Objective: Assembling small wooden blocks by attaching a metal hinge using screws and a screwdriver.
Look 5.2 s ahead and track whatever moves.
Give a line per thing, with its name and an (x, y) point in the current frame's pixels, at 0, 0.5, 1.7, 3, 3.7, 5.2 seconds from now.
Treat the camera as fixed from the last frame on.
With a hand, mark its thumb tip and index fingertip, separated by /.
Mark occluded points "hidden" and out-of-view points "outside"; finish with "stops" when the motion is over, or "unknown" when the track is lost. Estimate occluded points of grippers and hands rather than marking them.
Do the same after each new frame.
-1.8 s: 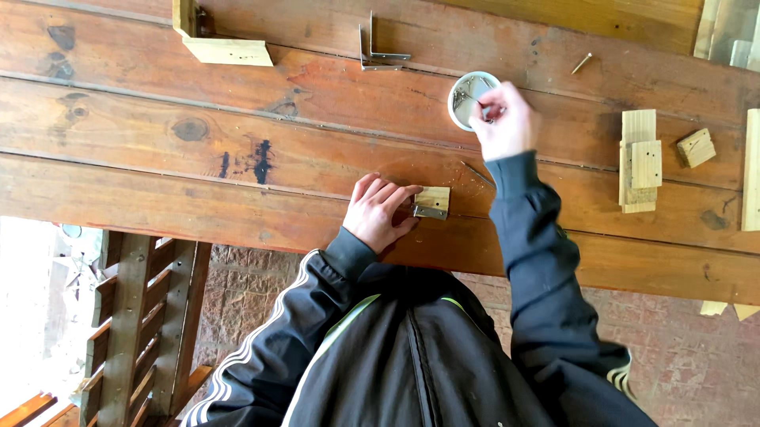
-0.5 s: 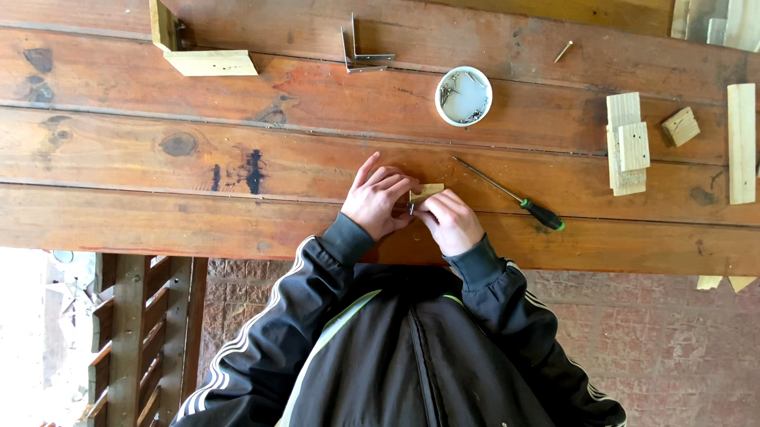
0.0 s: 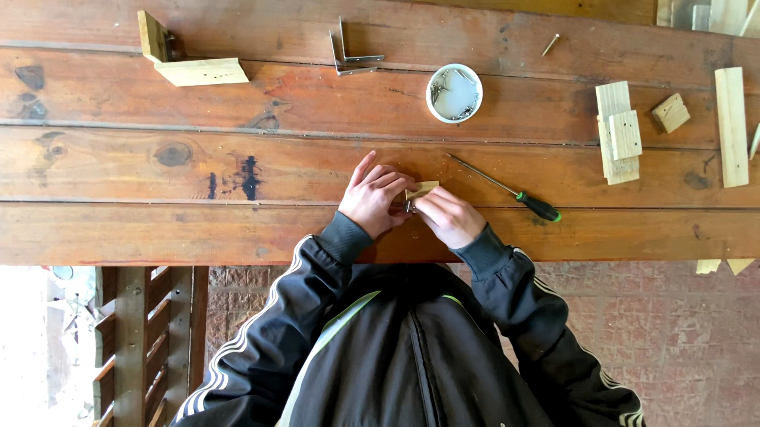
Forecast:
metal L-shaped bracket: (408, 205) (412, 207) (425, 207) (422, 210) (409, 204) (425, 208)
green and black screwdriver: (519, 196) (519, 196) (533, 216) (471, 217) (444, 209) (455, 216)
left hand: (406, 215)/(410, 190) (407, 219)/(408, 191) (416, 210)/(417, 205) stops
right hand: (422, 211)/(423, 217) (414, 212)/(427, 206) (544, 212)/(577, 188) (476, 227)/(472, 206) (428, 227)/(437, 196) (464, 227)/(444, 214)

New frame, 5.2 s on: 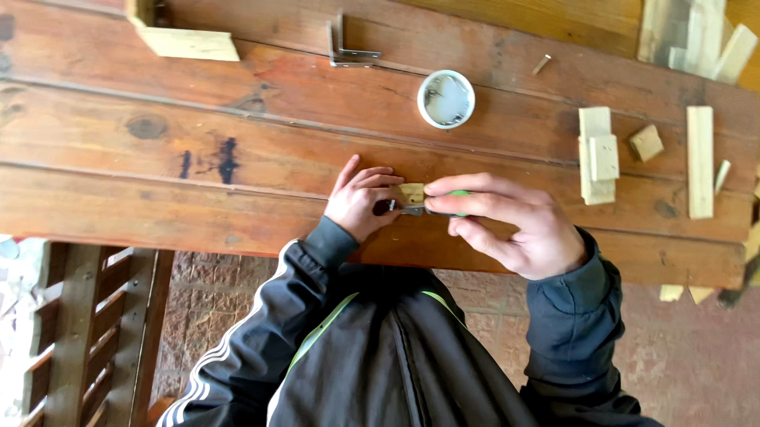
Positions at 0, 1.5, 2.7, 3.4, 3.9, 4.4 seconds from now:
green and black screwdriver: (442, 204) (447, 204) (454, 201) (469, 207) (536, 187) (493, 205)
small metal screw: hidden hidden (412, 204) (428, 201) hidden hidden
left hand: (399, 213)/(399, 205) (397, 214)/(401, 200) (398, 215)/(400, 200) (398, 215)/(403, 199) (390, 212)/(404, 185) (402, 222)/(416, 188)
right hand: (450, 219)/(430, 203) (428, 205)/(451, 178) (449, 198)/(477, 172) (477, 205)/(492, 189) (568, 194)/(587, 191) (504, 225)/(516, 229)

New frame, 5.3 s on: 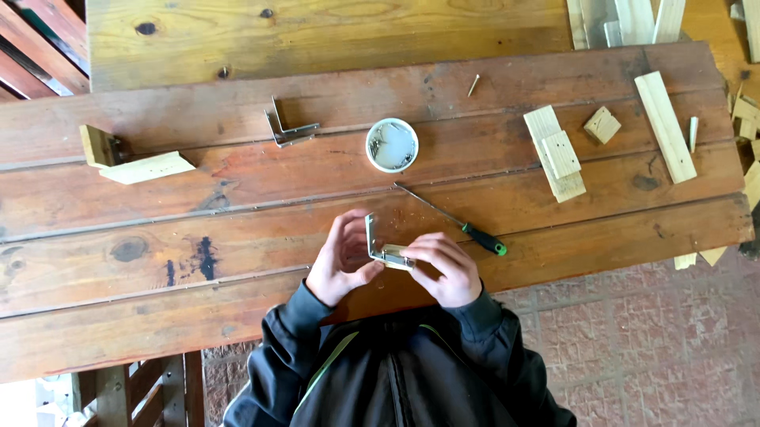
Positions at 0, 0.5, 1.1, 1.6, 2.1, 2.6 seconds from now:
small square wooden block: (398, 257) (401, 252) (363, 258) (350, 263) (327, 267) (359, 269)
metal L-shaped bracket: (378, 253) (392, 242) (377, 234) (365, 237) (343, 242) (379, 254)
rectangular wooden block with holes: (562, 154) (562, 154) (562, 155) (521, 168) (384, 246) (386, 249)
left hand: (385, 271)/(370, 216) (399, 267)/(391, 234) (381, 267)/(358, 232) (365, 272)/(346, 236) (342, 276)/(325, 239) (362, 286)/(363, 250)
right hand: (396, 263)/(394, 258) (390, 253)/(399, 233) (541, 165)/(577, 138) (520, 170)/(548, 132) (389, 235)/(404, 246) (395, 272)/(396, 239)

